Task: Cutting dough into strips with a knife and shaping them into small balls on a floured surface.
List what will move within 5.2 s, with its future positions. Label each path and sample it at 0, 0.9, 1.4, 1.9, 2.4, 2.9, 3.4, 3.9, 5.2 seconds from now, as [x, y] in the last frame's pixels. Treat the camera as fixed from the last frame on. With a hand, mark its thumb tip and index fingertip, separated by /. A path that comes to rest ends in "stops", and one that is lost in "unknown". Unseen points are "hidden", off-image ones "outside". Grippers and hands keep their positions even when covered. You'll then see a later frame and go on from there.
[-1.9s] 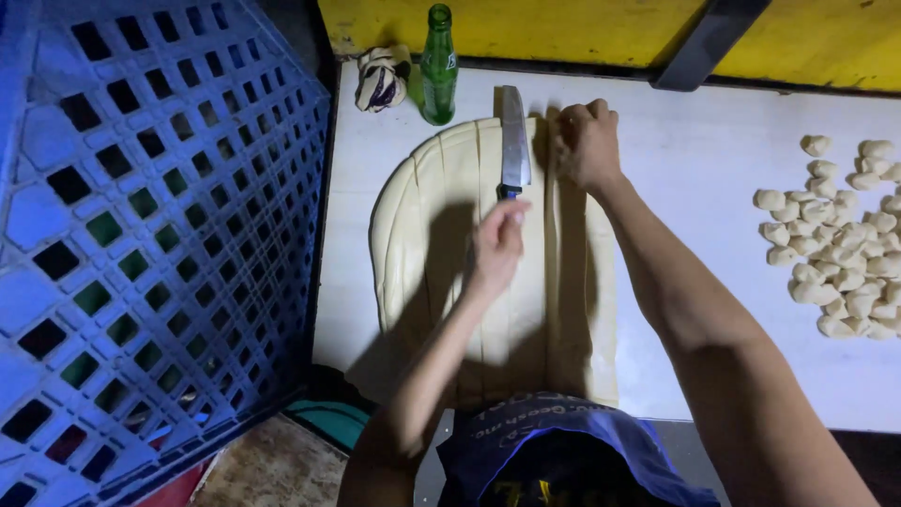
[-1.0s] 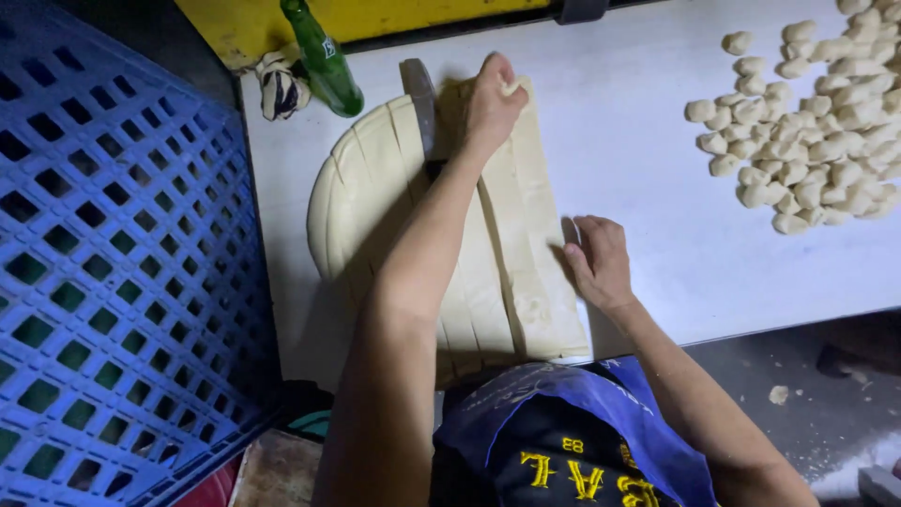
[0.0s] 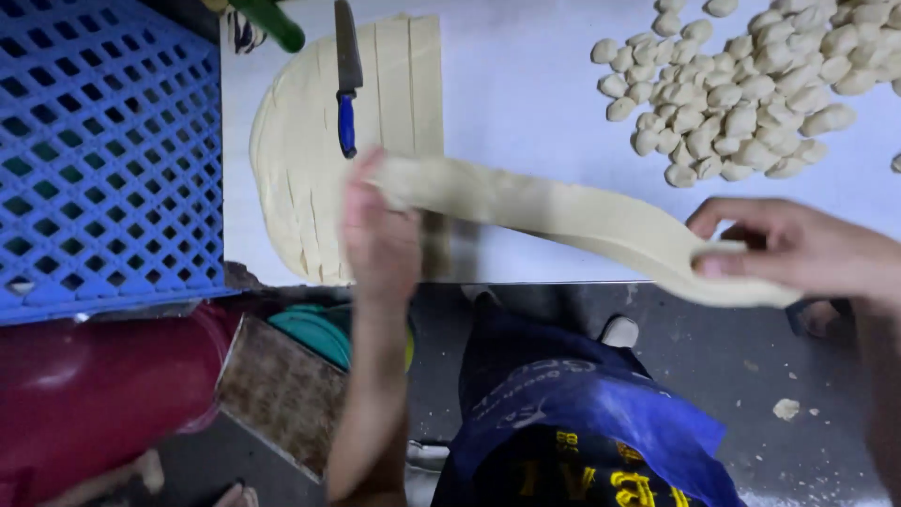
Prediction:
long dough strip: [577, 214] [592, 221] [601, 196] [596, 221] [614, 186] [635, 212] [474, 204] [471, 199] [444, 217]
left hand: [377, 186]/[375, 150] [513, 196]/[513, 167] [516, 133]/[506, 98] [507, 186]/[495, 164] [608, 149]/[607, 103] [607, 223]/[579, 198] [527, 223]/[529, 186] [534, 193]/[526, 158] [512, 246]/[488, 236]
right hand: [697, 267]/[678, 250] [521, 209]/[520, 181] [528, 143]/[540, 123] [530, 197]/[551, 175] [605, 179]/[613, 166] [673, 228]/[675, 199] [533, 238]/[537, 200] [547, 206]/[557, 175] [547, 257]/[574, 208]

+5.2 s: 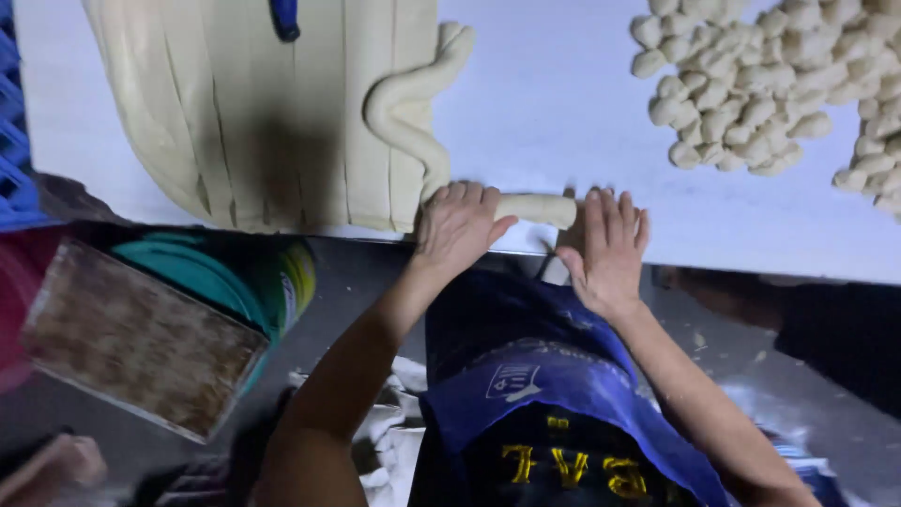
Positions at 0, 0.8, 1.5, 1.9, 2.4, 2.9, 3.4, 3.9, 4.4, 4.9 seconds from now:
long dough strip: [434, 169] [486, 236] [447, 217] [480, 231] [469, 226] [440, 209] [466, 224] [453, 227] [438, 192] [421, 179]
left hand: [517, 221]/[489, 204] [626, 178]/[616, 137] [644, 233]/[651, 211] [673, 168]/[681, 132] [629, 183]/[622, 143] [645, 237]/[646, 199] [673, 204]/[669, 161] [674, 250]/[669, 225] [611, 203]/[603, 236] [572, 191]/[564, 240]
right hand: [561, 242]/[598, 188] [624, 230]/[645, 186] [677, 244]/[685, 218] [666, 168]/[671, 148] [664, 196]/[666, 172] [656, 236]/[665, 204] [672, 203]/[681, 183] [677, 279]/[684, 247] [618, 235]/[633, 200] [567, 230]/[577, 181]

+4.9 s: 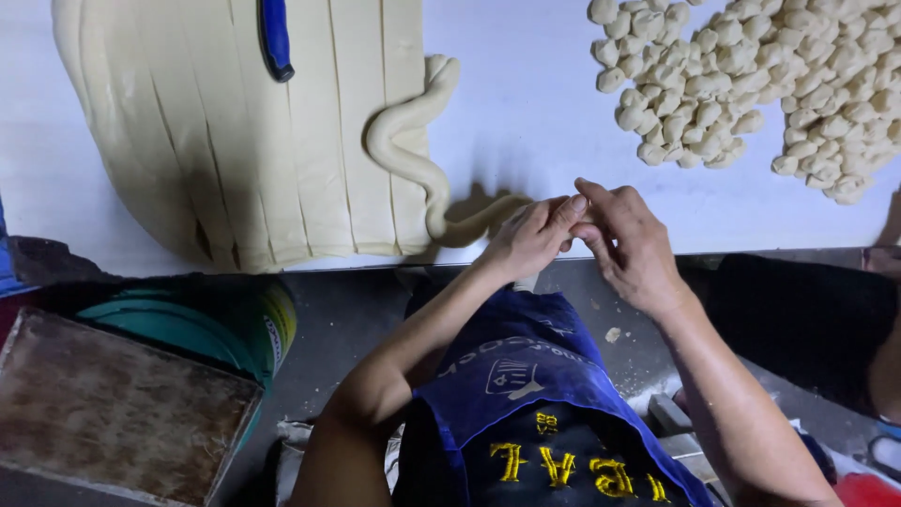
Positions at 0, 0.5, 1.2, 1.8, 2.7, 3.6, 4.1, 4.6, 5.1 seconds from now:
long dough strip: [436, 197] [468, 212] [449, 205] [463, 216] [457, 216] [460, 206] [459, 193] [464, 205] [451, 189]
small dough piece: hidden [662, 243] [637, 101] stops
small dough piece: hidden hidden hidden [646, 180] [671, 89] stops
small dough piece: hidden hidden hidden hidden [642, 146] [629, 107] stops
small dough piece: hidden hidden hidden hidden hidden hidden hidden [621, 205] [646, 118]
left hand: [583, 193]/[575, 239] [619, 213]/[620, 252] [604, 173]/[600, 187] [646, 234]/[626, 264] [651, 247]/[642, 258] [634, 196]/[626, 191] [628, 188]/[626, 222] [613, 181]/[619, 204] [650, 232]/[637, 239]
right hand: [580, 230]/[583, 184] [646, 203]/[627, 222] [602, 240]/[608, 193] [630, 166]/[626, 184] [625, 138]/[628, 145] [625, 172]/[642, 125] [641, 163]/[627, 182] [614, 214]/[613, 181] [629, 148]/[646, 127]

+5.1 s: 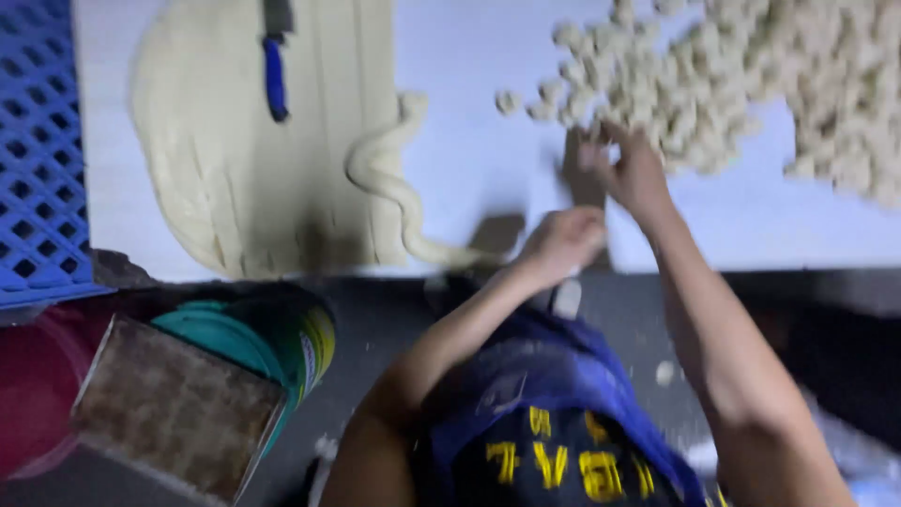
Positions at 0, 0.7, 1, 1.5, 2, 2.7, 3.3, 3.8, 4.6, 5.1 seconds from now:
long dough strip: [408, 204] [407, 212] [411, 202] [404, 209] [404, 203] [395, 195] [383, 189] [396, 189] [384, 186] [365, 176]
small dough piece: hidden hidden [548, 206] [588, 132] hidden hidden hidden hidden hidden hidden
left hand: [600, 237]/[596, 247] [585, 214]/[586, 224] [543, 167]/[554, 177] [592, 222]/[590, 237] [526, 204]/[539, 230] [520, 192]/[534, 222] [530, 185]/[536, 199] [579, 211]/[578, 240] [544, 211]/[546, 233] [491, 175]/[501, 211]
right hand: [579, 158]/[599, 138] [585, 145]/[594, 155] [535, 222]/[536, 192] [573, 139]/[585, 143] [532, 201]/[530, 181] [527, 215]/[528, 191] [539, 214]/[555, 174] [591, 146]/[589, 168] [549, 151]/[549, 170] [490, 199]/[495, 174]

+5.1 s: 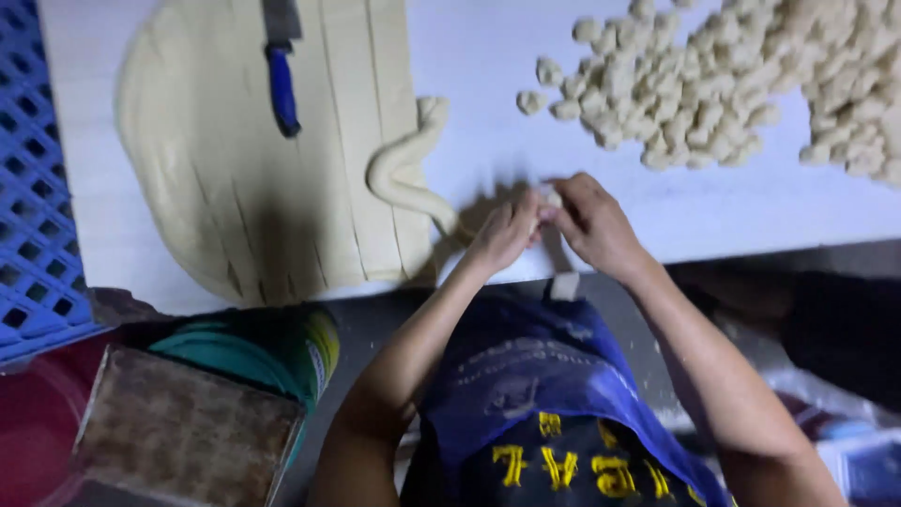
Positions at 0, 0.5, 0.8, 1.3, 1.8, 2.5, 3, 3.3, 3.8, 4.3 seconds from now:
long dough strip: [401, 193] [422, 206] [439, 184] [427, 185] [388, 176] [439, 195] [380, 173] [366, 161] [420, 199] [406, 190]
small dough piece: hidden hidden [629, 270] [561, 193] hidden hidden hidden hidden hidden hidden
small dough piece: hidden hidden hidden hidden hidden hidden hidden hidden [588, 199] [563, 125]
left hand: [538, 185]/[545, 221] [576, 221]/[581, 220] [540, 187]/[558, 198] [537, 206]/[539, 215] [524, 175]/[517, 220] [540, 206]/[538, 253] [518, 233]/[516, 239] [489, 160]/[496, 203] [554, 291]/[551, 294] [511, 176]/[519, 195]
right hand: [539, 211]/[541, 184] [582, 181]/[579, 173] [622, 285]/[616, 260] [549, 209]/[550, 186] [538, 182]/[533, 189] [545, 231]/[542, 199] [525, 192]/[557, 148] [485, 192]/[503, 170] [571, 193]/[579, 215] [487, 226]/[508, 185]

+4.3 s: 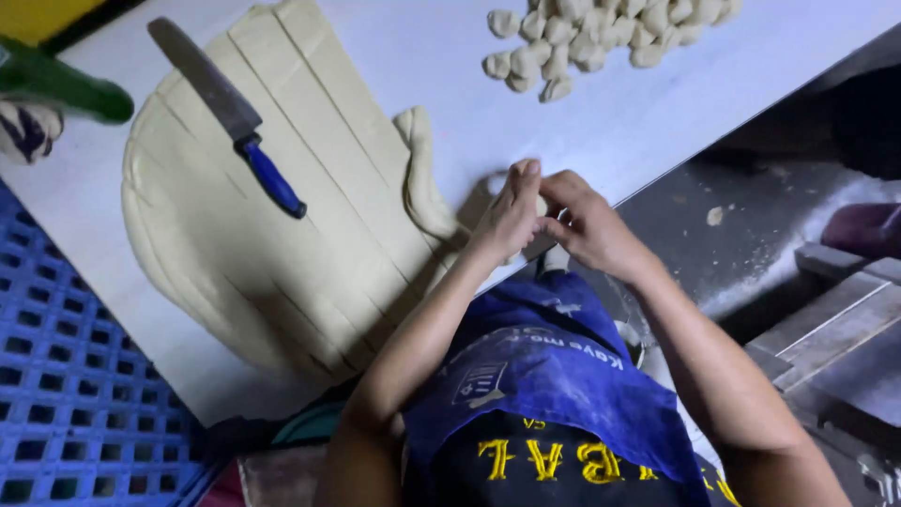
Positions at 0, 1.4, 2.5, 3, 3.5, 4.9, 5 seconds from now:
long dough strip: [436, 223] [461, 215] [466, 213] [503, 205] [504, 205] [509, 198] [513, 209]
small dough piece: hidden hidden [569, 203] [613, 141] [611, 133] stops
left hand: [530, 163]/[540, 172] [600, 235]/[589, 254] [553, 169]/[559, 190] [607, 227]/[603, 239] [585, 181]/[588, 222] [566, 175]/[576, 211] [580, 171]/[586, 213]
right hand: [530, 223]/[532, 173] [587, 130]/[597, 127] [552, 208]/[555, 180] [595, 148]/[614, 128] [598, 190]/[590, 186] [579, 195]/[581, 172] [597, 179]/[588, 168]

